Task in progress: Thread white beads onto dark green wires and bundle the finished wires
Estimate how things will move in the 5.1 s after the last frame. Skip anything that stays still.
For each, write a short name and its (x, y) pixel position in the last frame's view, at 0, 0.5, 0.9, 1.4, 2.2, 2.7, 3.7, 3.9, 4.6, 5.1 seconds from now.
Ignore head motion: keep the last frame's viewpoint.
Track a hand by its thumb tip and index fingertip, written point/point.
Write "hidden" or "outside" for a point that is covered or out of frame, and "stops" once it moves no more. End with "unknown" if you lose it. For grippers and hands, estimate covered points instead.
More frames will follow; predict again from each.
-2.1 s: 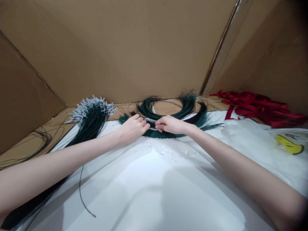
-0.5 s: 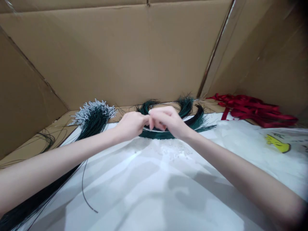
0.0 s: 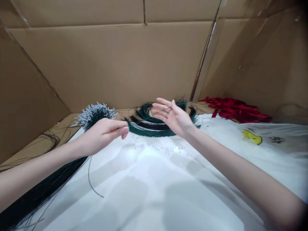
dark green wire strands: (137, 122) (144, 224) (147, 217) (150, 217) (153, 213) (149, 203) (156, 195) (155, 195) (157, 197) (160, 197)
left hand: (127, 127)/(118, 137) (110, 204)/(117, 198) (155, 155)/(152, 160) (154, 160)/(152, 164) (152, 153)/(151, 156) (151, 147)/(148, 148) (153, 153)/(150, 156) (153, 152)/(150, 155) (154, 154)/(150, 158) (140, 141)/(138, 142)
right hand: (172, 99)/(159, 99) (155, 139)/(162, 157) (149, 167)/(156, 183) (152, 161)/(151, 185) (154, 160)/(156, 171) (154, 156)/(153, 165) (151, 161)/(150, 170) (150, 162)/(150, 171) (153, 160)/(153, 166) (152, 159)/(154, 165)

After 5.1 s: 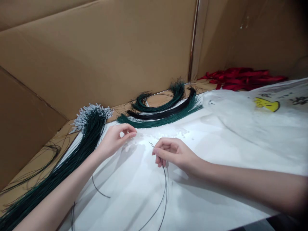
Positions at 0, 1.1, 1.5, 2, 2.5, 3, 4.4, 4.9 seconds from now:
dark green wire strands: (166, 189) (172, 192) (172, 193) (172, 193) (173, 194) (173, 192) (177, 194) (177, 195)
left hand: (137, 134)/(136, 135) (148, 147)/(147, 148) (147, 147)/(148, 147) (149, 151)/(147, 149) (150, 151)/(147, 149) (150, 152)/(148, 150) stops
right hand: (152, 150)/(156, 156) (151, 156)/(156, 159) (152, 157)/(156, 160) (151, 157)/(156, 161) (152, 157)/(157, 161) (152, 155)/(157, 160) (155, 158)/(158, 162) (156, 158)/(159, 162)

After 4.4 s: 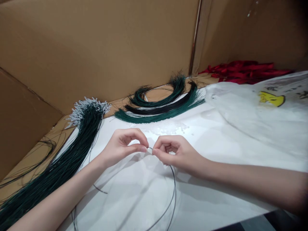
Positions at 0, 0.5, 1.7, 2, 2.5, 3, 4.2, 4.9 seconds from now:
right hand: (154, 154)/(157, 158) (154, 154)/(157, 158) (155, 155)/(158, 160) (156, 156)/(157, 160) (156, 156)/(158, 159) (155, 156)/(157, 159) (156, 159)/(158, 162) (157, 159)/(158, 163)

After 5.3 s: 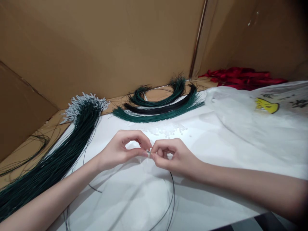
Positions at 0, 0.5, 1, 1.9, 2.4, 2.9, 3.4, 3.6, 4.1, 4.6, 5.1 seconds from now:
right hand: (154, 160)/(155, 162) (154, 160)/(155, 163) (151, 156)/(153, 160) (149, 155)/(152, 157) stops

